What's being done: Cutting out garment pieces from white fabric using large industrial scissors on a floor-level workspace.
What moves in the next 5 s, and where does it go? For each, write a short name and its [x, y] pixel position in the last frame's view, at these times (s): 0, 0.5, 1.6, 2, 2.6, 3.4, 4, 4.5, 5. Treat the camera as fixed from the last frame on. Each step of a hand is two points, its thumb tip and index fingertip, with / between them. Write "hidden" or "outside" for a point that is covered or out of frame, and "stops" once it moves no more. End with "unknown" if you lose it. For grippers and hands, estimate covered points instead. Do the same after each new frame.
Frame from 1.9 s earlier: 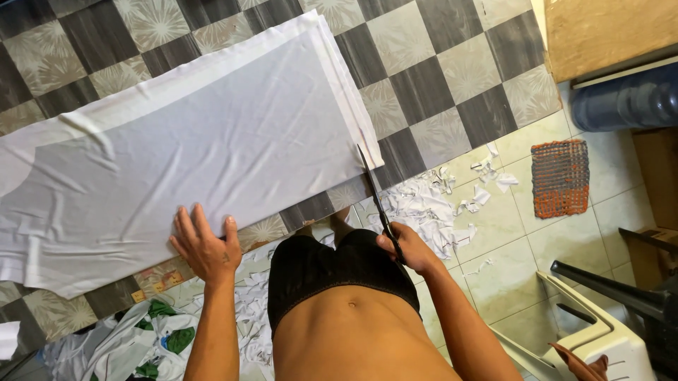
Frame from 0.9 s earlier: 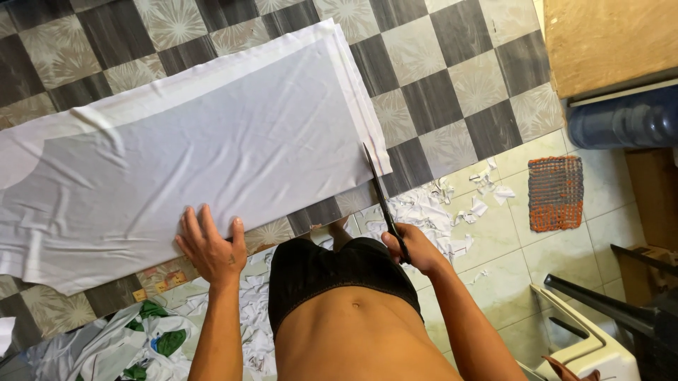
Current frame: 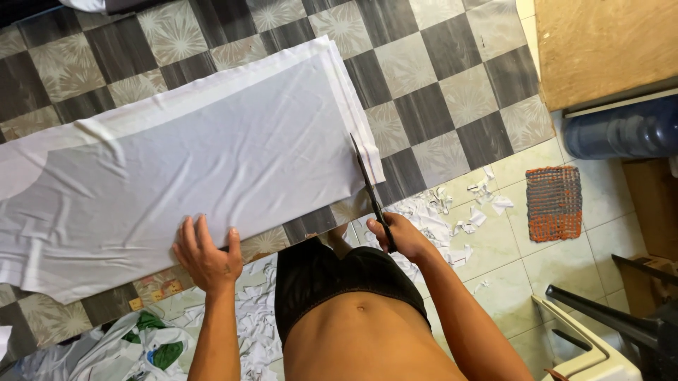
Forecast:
large black scissors: [374, 198] [371, 190] [359, 164] [355, 154] [351, 140] [341, 116] [335, 103] [334, 94] [330, 87]
right hand: [365, 218]/[378, 232] [360, 211]/[375, 223] [350, 183]/[367, 197] [346, 172]/[363, 186] [343, 158]/[363, 174] [331, 132]/[351, 150] [326, 118]/[348, 139] [325, 108]/[347, 122] [323, 100]/[341, 120]

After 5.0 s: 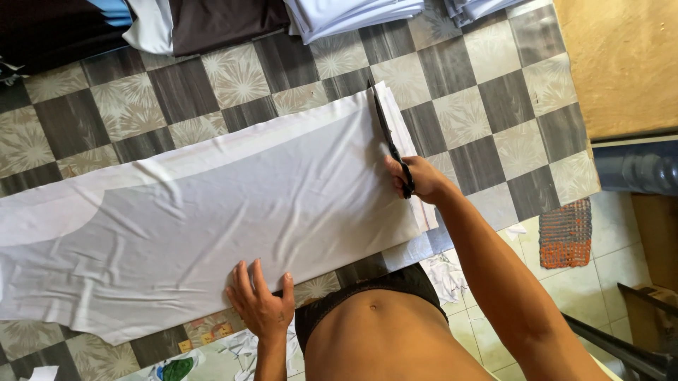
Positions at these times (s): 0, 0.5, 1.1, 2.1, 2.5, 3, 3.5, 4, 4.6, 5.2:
large black scissors: [391, 145] [431, 171] [490, 146] [470, 122] [466, 123] [462, 122] [455, 121] [453, 117] [441, 122] [434, 126]
short white fabric strip: [405, 146] [413, 161] [444, 162] stops
left hand: [286, 274]/[257, 262] [286, 275]/[256, 262] [423, 228]/[408, 197] [434, 202]/[405, 193] stops
right hand: [383, 158]/[398, 176] [426, 190]/[443, 210] [496, 172]/[508, 166] [500, 133]/[503, 120] [499, 136]/[503, 124] [492, 136]/[500, 121] [488, 135]/[494, 121] [484, 131]/[491, 115] [469, 137]/[478, 119] [465, 141]/[475, 125]

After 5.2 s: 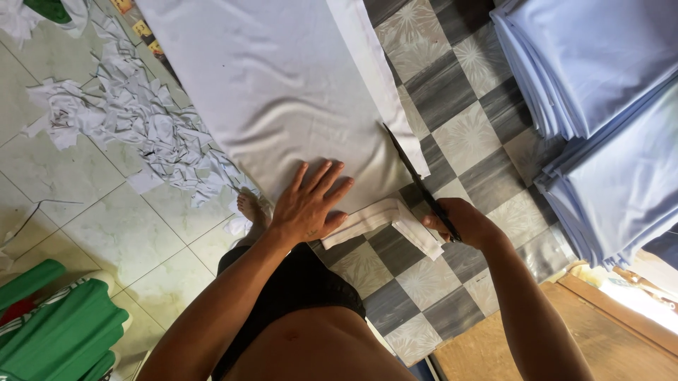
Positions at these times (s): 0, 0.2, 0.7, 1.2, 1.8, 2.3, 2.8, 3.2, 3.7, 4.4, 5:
large black scissors: [424, 187] [417, 180] [411, 172] [405, 157] [397, 146] [389, 130] [382, 116] [374, 103] [372, 95] [358, 74] [352, 61]
right hand: [417, 221]/[434, 227] [411, 215]/[428, 218] [399, 202]/[415, 209] [398, 185]/[415, 193] [388, 175]/[408, 182] [379, 154]/[400, 167] [372, 141]/[392, 152] [361, 125]/[382, 139] [361, 115]/[380, 128] [344, 93]/[366, 108] [337, 79]/[360, 96]

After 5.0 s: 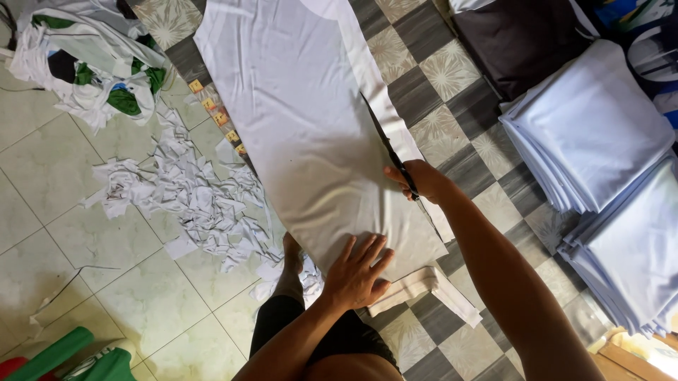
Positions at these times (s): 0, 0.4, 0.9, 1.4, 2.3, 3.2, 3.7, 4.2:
large black scissors: [393, 153] [386, 146] [377, 134] [367, 125] [351, 111] [347, 87] [350, 87] [353, 71]
left hand: [389, 283]/[393, 251] [389, 283]/[391, 249] [388, 284]/[391, 249] [388, 291]/[391, 253] [266, 247]/[259, 213] [221, 163]/[217, 148] [227, 78]/[209, 45] [232, 62]/[210, 32]
right hand: [382, 167]/[400, 179] [375, 163]/[396, 175] [365, 148]/[383, 160] [353, 136]/[370, 151] [339, 118]/[359, 137] [333, 100]/[353, 119] [337, 96]/[349, 117] [343, 84]/[355, 103]

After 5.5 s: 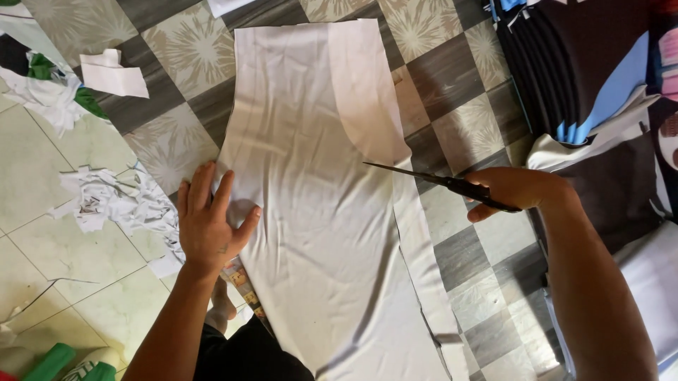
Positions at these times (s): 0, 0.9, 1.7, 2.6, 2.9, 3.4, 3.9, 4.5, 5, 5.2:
large black scissors: [450, 184] [451, 177] [440, 182] [430, 193] [417, 196] [402, 195] [385, 192] [362, 185] [349, 167] [347, 167]
right hand: [470, 222]/[461, 194] [471, 214]/[477, 197] [461, 220]/[456, 201] [441, 232]/[456, 224] [422, 235]/[441, 232] [400, 231]/[423, 233] [376, 223]/[400, 231] [347, 211]/[370, 225] [331, 190]/[351, 207] [329, 188]/[347, 206]

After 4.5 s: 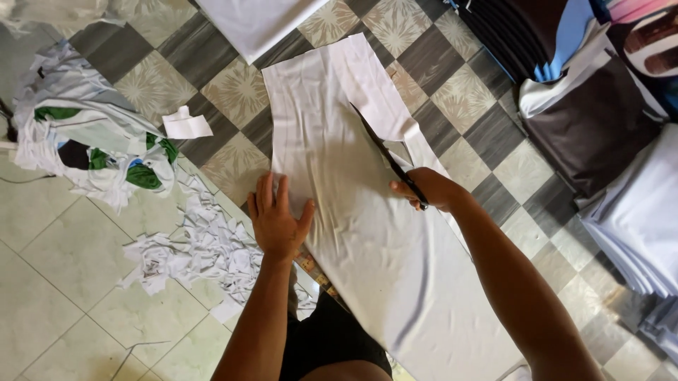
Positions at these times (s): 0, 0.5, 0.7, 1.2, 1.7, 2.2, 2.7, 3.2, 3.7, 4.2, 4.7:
large black scissors: [393, 162] [378, 152] [376, 152] [369, 143] [366, 137] [358, 125] [354, 114] [350, 102] [366, 85] [400, 65] [526, 148]
long white fabric strip with wide curved end: [420, 150] [420, 150] [420, 150] [420, 150] [420, 150] [420, 150] [420, 150] [420, 150] [380, 72] [411, 127] [448, 198]
right hand: [386, 186]/[409, 194] [368, 174]/[388, 185] [366, 173]/[385, 185] [356, 163]/[376, 175] [353, 158]/[375, 171] [346, 144]/[366, 158] [341, 131]/[363, 145] [339, 117]/[360, 133] [350, 102]/[371, 117] [393, 100]/[399, 105] [507, 180]/[513, 186]

